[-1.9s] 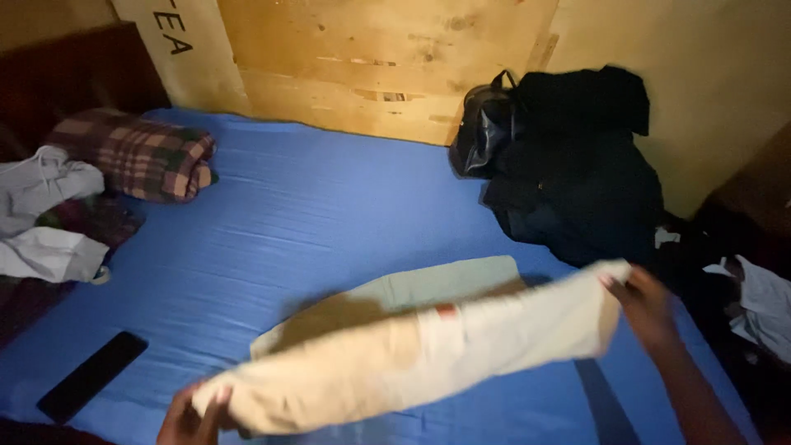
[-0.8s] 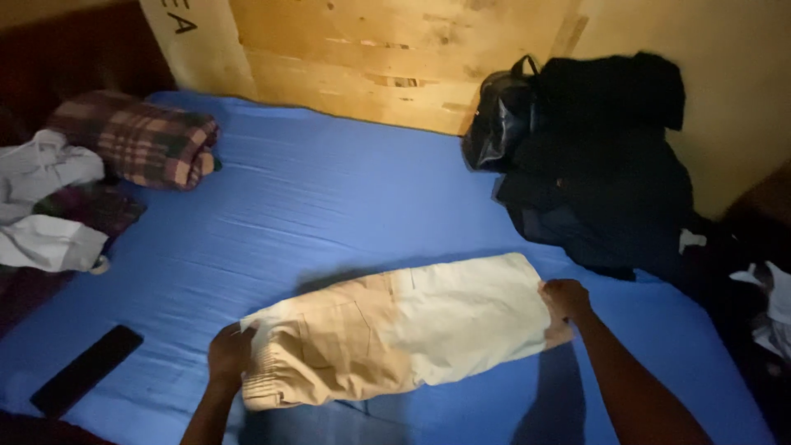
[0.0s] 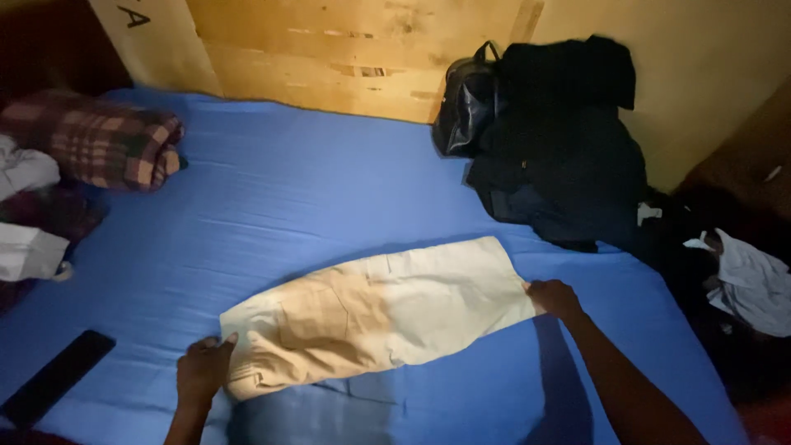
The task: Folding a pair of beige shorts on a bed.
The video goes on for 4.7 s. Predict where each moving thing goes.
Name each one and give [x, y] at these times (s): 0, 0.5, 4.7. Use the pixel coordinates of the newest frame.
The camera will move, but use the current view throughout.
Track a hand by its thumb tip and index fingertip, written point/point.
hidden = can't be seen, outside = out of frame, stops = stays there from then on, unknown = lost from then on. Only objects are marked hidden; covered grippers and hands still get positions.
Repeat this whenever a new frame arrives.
beige shorts: [386, 314] [388, 306] [407, 368]
left hand: [236, 338]/[227, 349] [272, 375]/[237, 352] [259, 359]/[239, 342]
right hand: [523, 286]/[536, 295] [533, 275]/[538, 288] [558, 330]/[568, 334]

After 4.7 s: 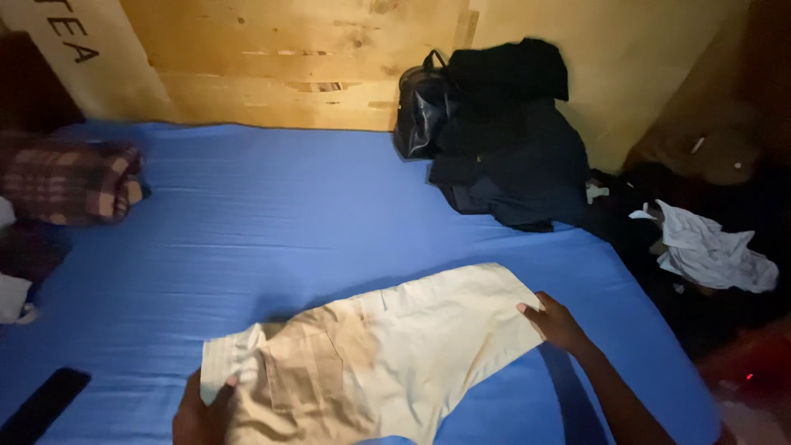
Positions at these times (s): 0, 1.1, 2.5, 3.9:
beige shorts: [377, 358] [401, 361] stops
left hand: [234, 371]/[213, 358] [378, 342]/[353, 307] [342, 349]/[332, 317] outside/[439, 408]
right hand: [517, 308]/[527, 310] [433, 331]/[444, 306] [353, 358]/[367, 322] [520, 407]/[513, 414]

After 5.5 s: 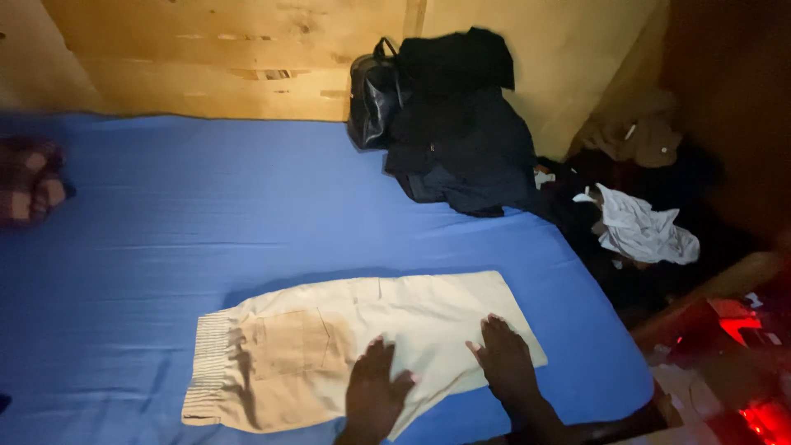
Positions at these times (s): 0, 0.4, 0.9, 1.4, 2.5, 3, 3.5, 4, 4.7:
beige shorts: [368, 346] [368, 346] [368, 346] [368, 346] [380, 356] [408, 347] [419, 346] [420, 339] [419, 335]
left hand: [413, 373]/[389, 341] [334, 331]/[303, 303] [288, 325]/[282, 303] [278, 347]/[252, 324] [243, 334]/[261, 348] [343, 330]/[336, 302] [377, 347]/[363, 315] [375, 345]/[358, 306] [379, 351]/[363, 304]
right hand: [471, 346]/[484, 319] [448, 310]/[462, 282] [413, 313]/[422, 289] [279, 359]/[290, 321] [259, 363]/[274, 329] [365, 336]/[367, 301] [388, 346]/[387, 318] [395, 319]/[388, 303] [386, 323]/[389, 306]

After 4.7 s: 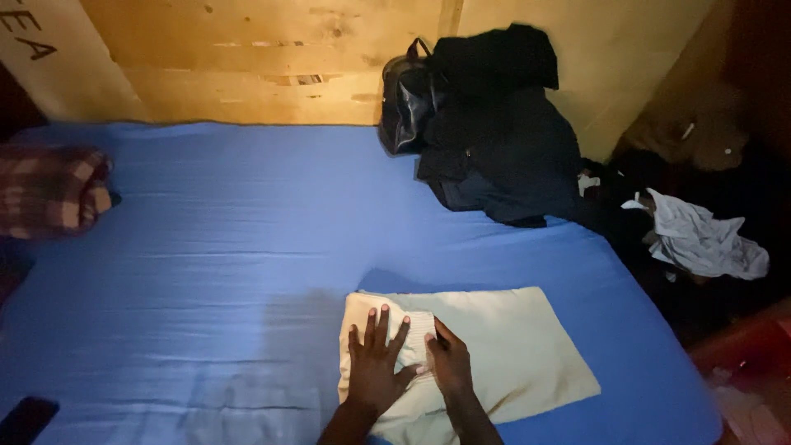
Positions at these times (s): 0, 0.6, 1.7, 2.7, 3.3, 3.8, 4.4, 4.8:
left hand: [421, 369]/[405, 318] [403, 347]/[388, 312] [413, 342]/[405, 312] [411, 346]/[398, 316] [370, 367]/[353, 337] [377, 380]/[359, 346] stops
right hand: [427, 337]/[430, 319] [401, 343]/[418, 313] [413, 346]/[426, 315] [423, 345]/[435, 317] [572, 361]/[592, 347] [576, 370]/[597, 358] stops

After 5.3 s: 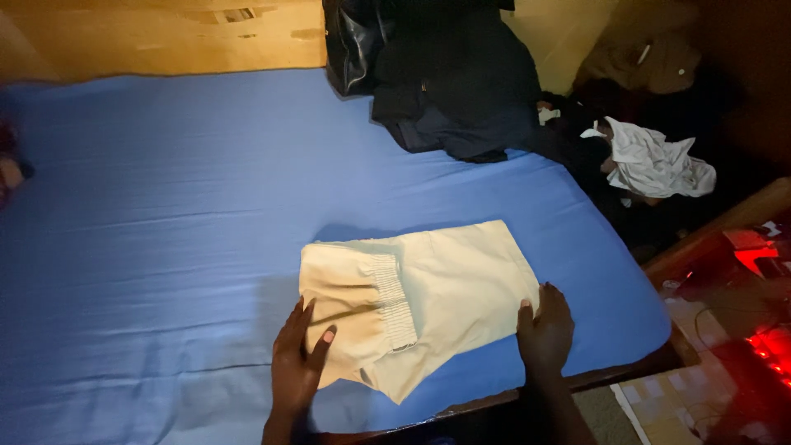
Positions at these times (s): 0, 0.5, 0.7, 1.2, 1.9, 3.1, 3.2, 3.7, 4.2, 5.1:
beige shorts: [417, 302] [415, 302] [416, 300] [399, 311] [393, 311] stops
left hand: [332, 331]/[312, 303] [332, 332]/[312, 304] [331, 330]/[310, 302] [414, 319]/[395, 288] [405, 299]/[402, 279] [425, 285]/[410, 257] [425, 277]/[410, 253] [411, 284]/[403, 253] [411, 289]/[401, 251] [437, 299]/[402, 264]
right hand: [526, 301]/[545, 287] [533, 296]/[541, 290] [531, 284]/[546, 284] [441, 320]/[440, 299] [415, 330]/[414, 318] [424, 277]/[432, 252] [427, 277]/[433, 253] [427, 279]/[433, 255] [428, 281]/[436, 257] [458, 295]/[469, 291]

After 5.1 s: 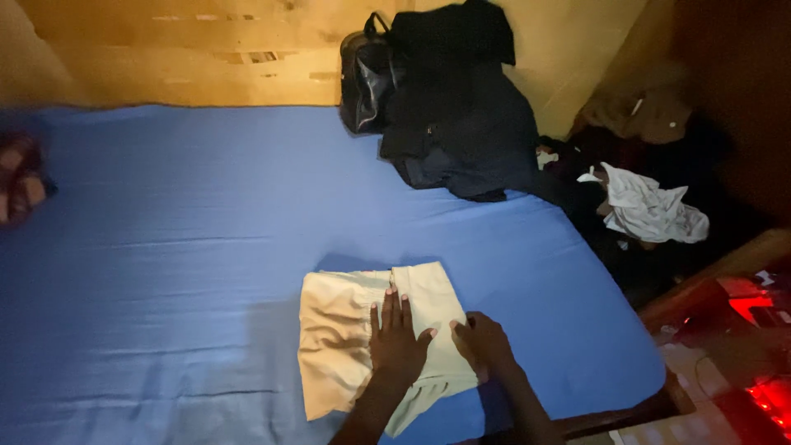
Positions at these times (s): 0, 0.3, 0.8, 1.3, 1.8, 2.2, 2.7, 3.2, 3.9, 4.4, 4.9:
beige shorts: [388, 340] [386, 340] [383, 341] [356, 337] [348, 333] [389, 334] [390, 330] [392, 332] [345, 339] [365, 340] [354, 342]
left hand: [435, 328]/[402, 292] [429, 324]/[394, 291] [349, 303]/[376, 288] [335, 317]/[351, 301] [316, 338]/[331, 307] [369, 312]/[372, 294] [409, 328]/[388, 296] [402, 324]/[383, 298] [199, 335]/[216, 306] [284, 318]/[278, 297] [357, 308]/[390, 304]
right hand: [455, 325]/[466, 321] [453, 325]/[457, 321] [427, 312]/[421, 293] [344, 331]/[350, 294] [312, 354]/[326, 315] [449, 312]/[451, 283] [411, 370]/[417, 324] [414, 376]/[414, 331] [464, 325]/[458, 323] [547, 316]/[527, 309] [475, 300]/[465, 297]

